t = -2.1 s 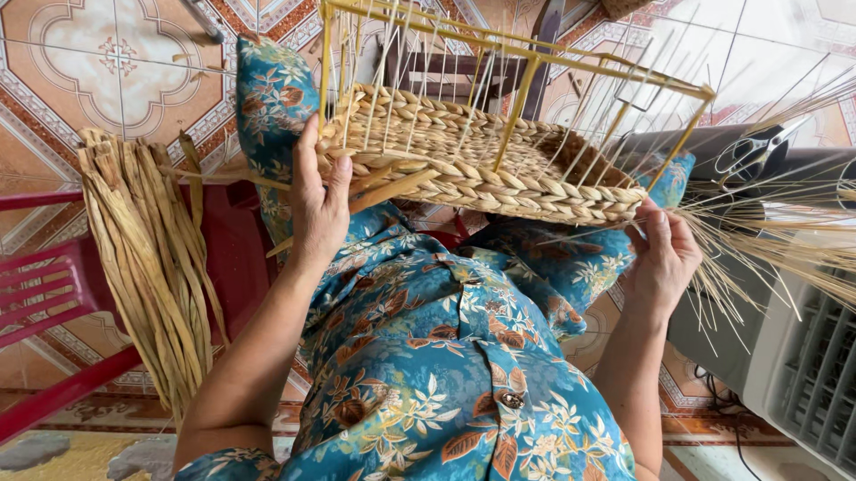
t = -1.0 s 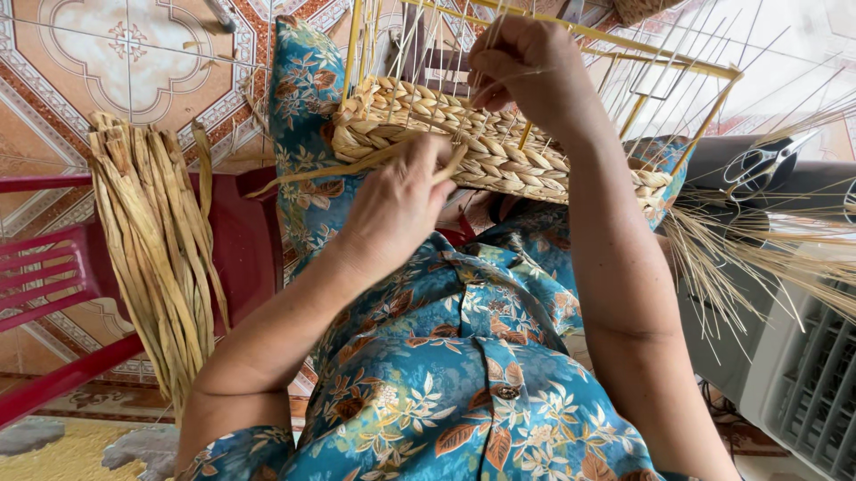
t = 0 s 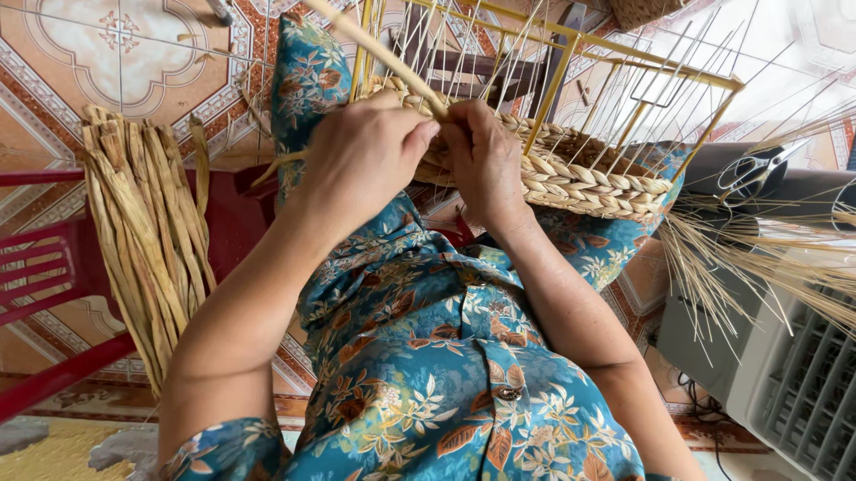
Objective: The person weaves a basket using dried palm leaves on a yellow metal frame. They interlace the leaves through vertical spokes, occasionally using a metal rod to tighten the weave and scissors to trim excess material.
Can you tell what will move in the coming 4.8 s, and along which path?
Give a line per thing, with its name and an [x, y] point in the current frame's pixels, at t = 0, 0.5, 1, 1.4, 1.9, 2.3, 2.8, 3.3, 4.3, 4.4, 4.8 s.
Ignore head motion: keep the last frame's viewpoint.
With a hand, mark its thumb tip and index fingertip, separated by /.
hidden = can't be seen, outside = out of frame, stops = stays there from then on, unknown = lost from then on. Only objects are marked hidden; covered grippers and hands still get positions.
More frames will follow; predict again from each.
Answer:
woven basket on yellow metal frame: [522, 134] [524, 131] [525, 133] [521, 130] [520, 128] [523, 129] [523, 130] [495, 115] [515, 129] [522, 129] [525, 126]
long dried palm leaf strip: hidden hidden hidden hidden hidden hidden hidden hidden hidden outside [151, 158]
left hand: [442, 124]/[429, 119] [440, 142]/[442, 135] [411, 126]/[411, 120] [393, 126]/[366, 102] [424, 56]/[432, 79] [373, 114]/[357, 86] [222, 96]/[211, 77] [141, 158]/[149, 158] unknown
right hand: [448, 122]/[452, 120] [443, 117]/[439, 114] [457, 106]/[459, 101] [417, 122]/[417, 117] [430, 116]/[428, 114] [421, 123]/[416, 116] [457, 106]/[450, 82] [551, 147]/[543, 139] [480, 132]/[472, 107] [454, 121]/[454, 87] [448, 135]/[451, 135]

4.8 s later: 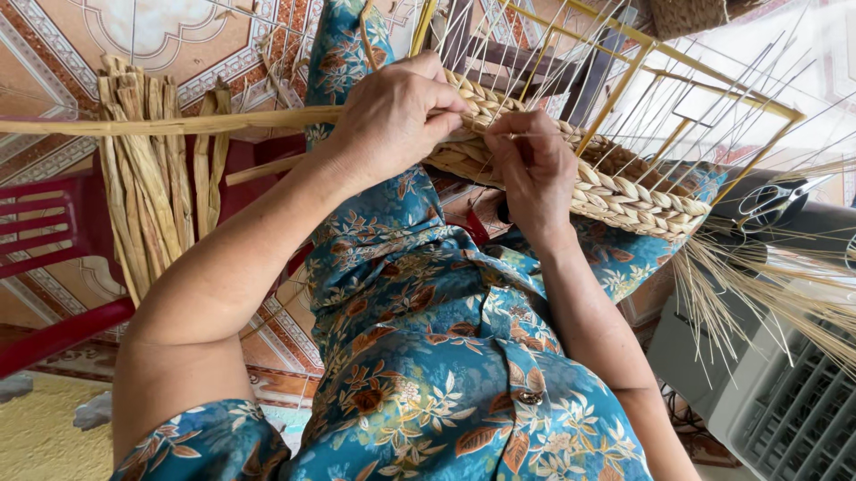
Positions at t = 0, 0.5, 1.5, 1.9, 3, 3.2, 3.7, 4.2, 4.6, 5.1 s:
long dried palm leaf strip: [187, 124] [189, 85] [165, 78] [172, 86] [163, 148] [166, 154] outside [502, 13] [252, 8] [238, 83]
left hand: [458, 122]/[457, 114] [457, 122]/[452, 112] [441, 58]/[433, 60] [462, 83]/[464, 85] [383, 96]/[363, 99] [400, 132]/[409, 80] [418, 86]/[404, 81] [457, 70]/[447, 79] [414, 86]/[390, 52] [401, 97]/[402, 82]
right hand: [493, 136]/[498, 136] [481, 162]/[485, 157] [460, 115]/[459, 96] [474, 101]/[477, 98] [463, 96]/[467, 93] [464, 86]/[470, 84] [438, 105]/[441, 95] [469, 93]/[469, 83] [449, 100]/[444, 92] [477, 70]/[475, 87]

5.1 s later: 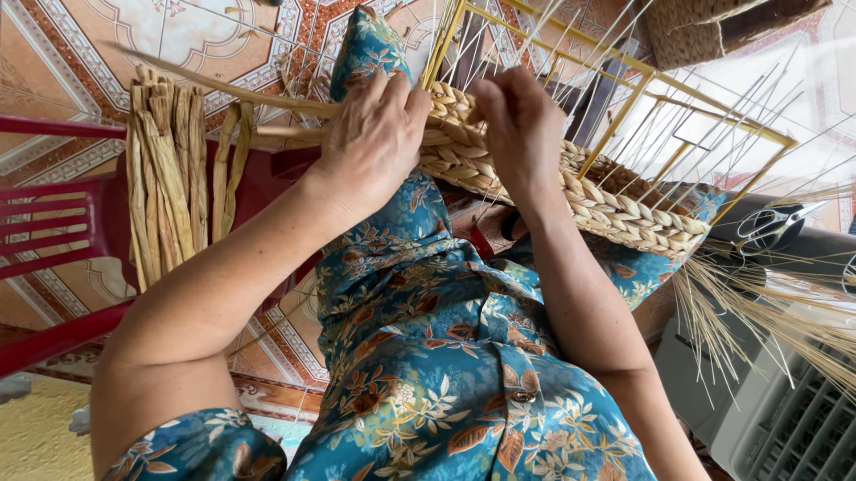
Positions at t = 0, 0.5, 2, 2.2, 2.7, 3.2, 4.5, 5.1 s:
long dried palm leaf strip: [254, 96] [109, 44] [295, 153] [295, 153] [251, 46] [258, 37] [348, 126] [288, 74]
left hand: [407, 113]/[408, 99] [429, 144]/[390, 118] [296, 27]/[320, 42] [377, 173]/[369, 185] [415, 109]/[412, 104] [423, 87]/[415, 70] [427, 107]/[432, 103] [424, 97]/[417, 78]
right hand: [479, 90]/[477, 105] [435, 108]/[438, 104] [417, 75]/[425, 57] [407, 109]/[442, 88] [386, 67]/[397, 62] [391, 98]/[394, 79] [451, 108]/[457, 102] [479, 203]/[471, 193]

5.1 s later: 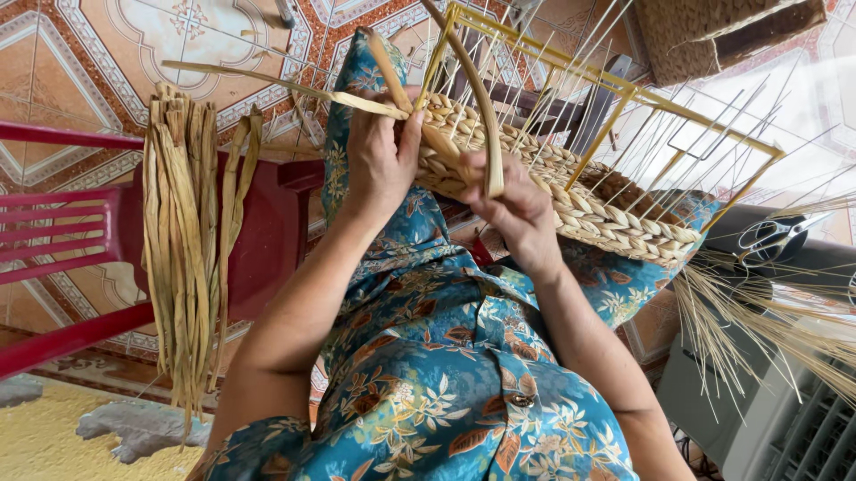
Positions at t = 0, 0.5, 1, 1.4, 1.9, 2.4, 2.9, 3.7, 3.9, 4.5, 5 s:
long dried palm leaf strip: [294, 88] [373, 112] [594, 292] [466, 275] [622, 277] [637, 187] [637, 147] [608, 212] [622, 218] [593, 206] [601, 205]
left hand: [422, 110]/[414, 93] [431, 132]/[432, 126] [429, 127]/[427, 124] [444, 123]/[441, 129] [446, 117]/[453, 123] [461, 132]/[467, 125] [448, 127]/[445, 124] [459, 141]/[456, 141] [456, 145]/[458, 141] [451, 118]/[448, 106] [477, 148]/[473, 144]
right hand: [473, 209]/[465, 199] [475, 249]/[463, 243] [469, 139]/[467, 124] [453, 138]/[456, 139] [472, 153]/[483, 154] [494, 127]/[497, 123] [495, 132]/[490, 121] [492, 169]/[507, 143] [500, 178]/[523, 143] [505, 190]/[535, 174] [503, 148]/[499, 150]

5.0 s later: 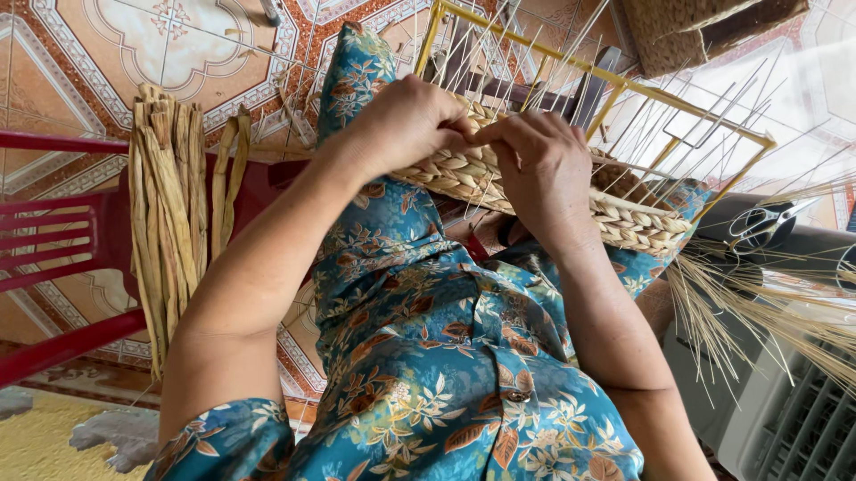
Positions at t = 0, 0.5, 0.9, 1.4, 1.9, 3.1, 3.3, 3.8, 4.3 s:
long dried palm leaf strip: [595, 195] [597, 217] [591, 193] hidden hidden [596, 232] [591, 219] [568, 221] [511, 261]
left hand: [465, 140]/[461, 136] [449, 128]/[449, 128] [452, 139]/[457, 148] [462, 116]/[457, 103] [480, 137]/[466, 141] [472, 116]/[466, 107] [473, 137]/[474, 134] [482, 155]/[479, 146] [481, 159]/[481, 160]
right hand: [493, 139]/[488, 140] [490, 126]/[488, 129] [479, 161]/[500, 135] [488, 180]/[502, 170] [514, 151]/[515, 141] [479, 204]/[508, 178] [480, 176]/[493, 171] [517, 162]/[512, 144] [511, 166]/[513, 163]

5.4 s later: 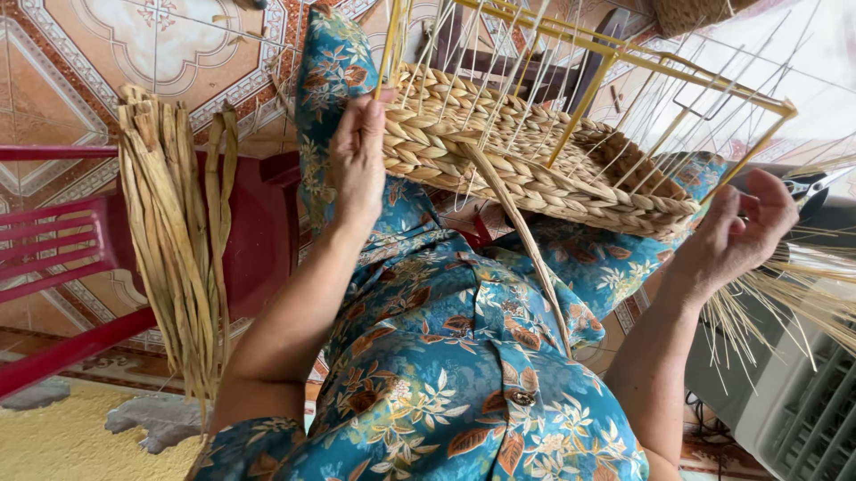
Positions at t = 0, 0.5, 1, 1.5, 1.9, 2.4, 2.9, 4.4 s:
woven basket on yellow metal frame: [538, 136] [538, 135] [532, 134] [529, 137] [532, 135] [552, 106] [547, 77] [568, 78]
long dried palm leaf strip: [524, 234] [524, 234] [532, 237] [599, 202] stops
metal scissors: [800, 190] [800, 190] [800, 190] [800, 190] [800, 190] [800, 190] [800, 190] outside
left hand: [372, 101]/[397, 99] [379, 100]/[387, 90] [463, 140]/[460, 131] [345, 92]/[347, 88] [366, 102]/[387, 94] [381, 22]/[392, 22] [326, 20]/[344, 16] [351, 59]/[362, 49]
right hand: [724, 189]/[745, 179] [705, 170]/[709, 158] [657, 187]/[655, 186] [658, 194]/[658, 193] [691, 178]/[722, 153] [723, 110]/[771, 83] [771, 157]/[809, 137] outside

